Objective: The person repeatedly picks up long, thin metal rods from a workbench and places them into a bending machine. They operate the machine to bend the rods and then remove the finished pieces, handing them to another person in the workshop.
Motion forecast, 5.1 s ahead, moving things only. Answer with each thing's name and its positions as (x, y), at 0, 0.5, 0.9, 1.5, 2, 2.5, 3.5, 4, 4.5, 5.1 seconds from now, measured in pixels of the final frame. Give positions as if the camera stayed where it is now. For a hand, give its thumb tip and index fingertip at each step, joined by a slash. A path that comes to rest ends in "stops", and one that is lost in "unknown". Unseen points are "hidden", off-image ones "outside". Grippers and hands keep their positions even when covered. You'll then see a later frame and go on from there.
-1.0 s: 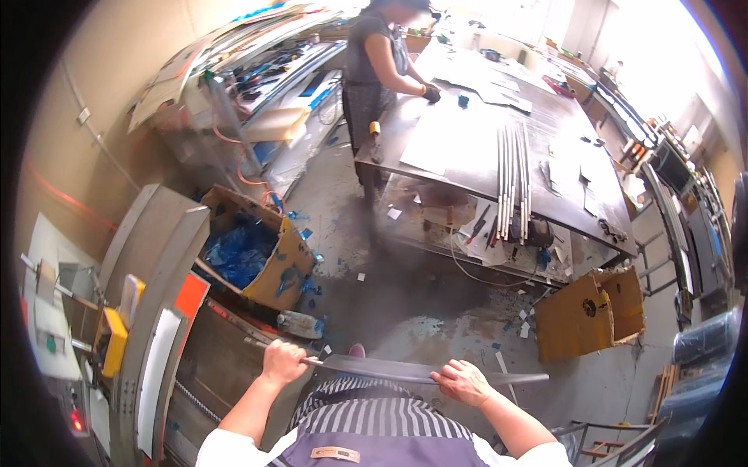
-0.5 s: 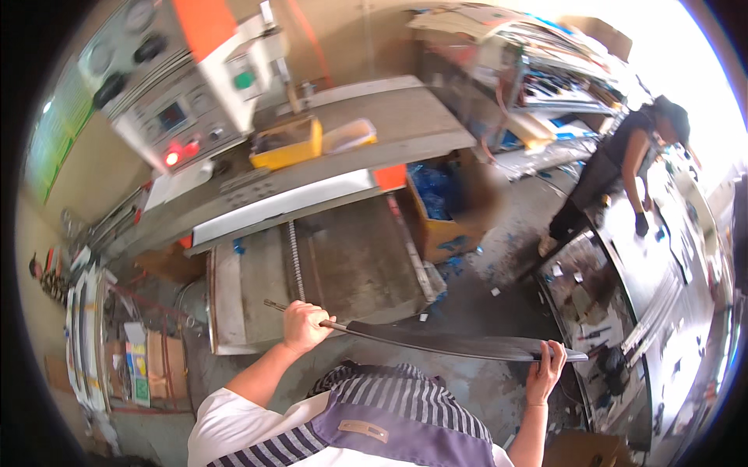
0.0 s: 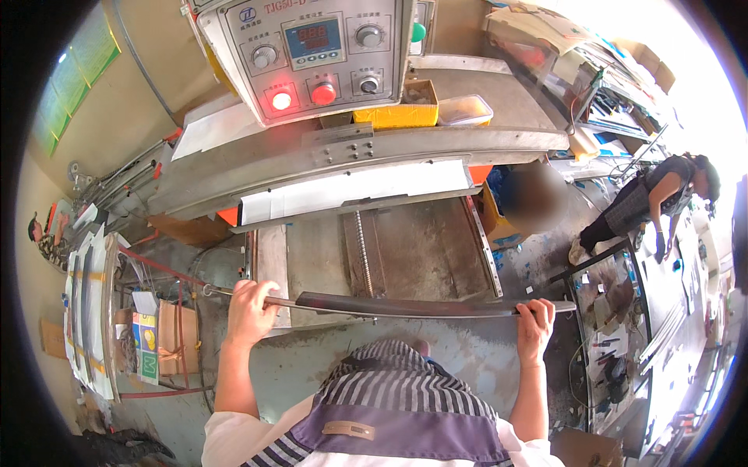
metal rod with attached black sheet: (395, 307) (366, 293) (370, 278) (362, 213) (361, 201) (377, 186) (377, 186) (377, 186) (377, 186) hidden
black wrapped metal rod: hidden hidden hidden (343, 183) (353, 206) (365, 232) (366, 251) (504, 239) (690, 251) (644, 361)
left hand: (279, 306)/(276, 295) (235, 291)/(231, 283) (243, 289)/(236, 277) (251, 222)/(247, 217) (260, 201)/(245, 193) (307, 267)/(288, 246) (333, 264)/(325, 253) (423, 279)/(421, 258) (668, 336)/(670, 310) (610, 366)/(619, 353)
right hand: (521, 320)/(521, 308) (489, 283)/(487, 264) (472, 261)/(470, 249) (414, 190)/(412, 181) (406, 178)/(407, 165) (417, 235)/(423, 216) (407, 312)/(405, 283) (448, 351)/(455, 330) (562, 369)/(576, 351) (579, 410)/(572, 415)

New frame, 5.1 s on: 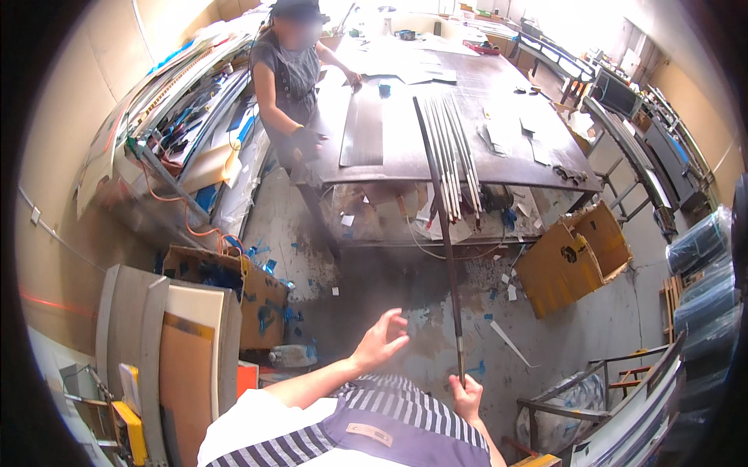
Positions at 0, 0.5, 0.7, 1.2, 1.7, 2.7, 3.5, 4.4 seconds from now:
black wrapped metal rod: (448, 239) (427, 230) (437, 179) (435, 155) (435, 155) (435, 155) hidden hidden
metal rod with attached black sheet: (363, 126) (363, 126) (363, 126) (363, 126) (361, 161) (371, 341) outside hidden
left hand: (405, 340)/(399, 311) (331, 332)/(327, 322) (331, 328)/(331, 321) (353, 217)/(345, 222) (379, 245)/(377, 253) (323, 357)/(314, 355) outside unknown
right hand: (451, 377)/(453, 387) (426, 315)/(431, 328) (440, 249)/(450, 248) (400, 294)/(405, 280) (386, 261)/(392, 246) (457, 365)/(446, 355) (340, 403)/(323, 401) outside

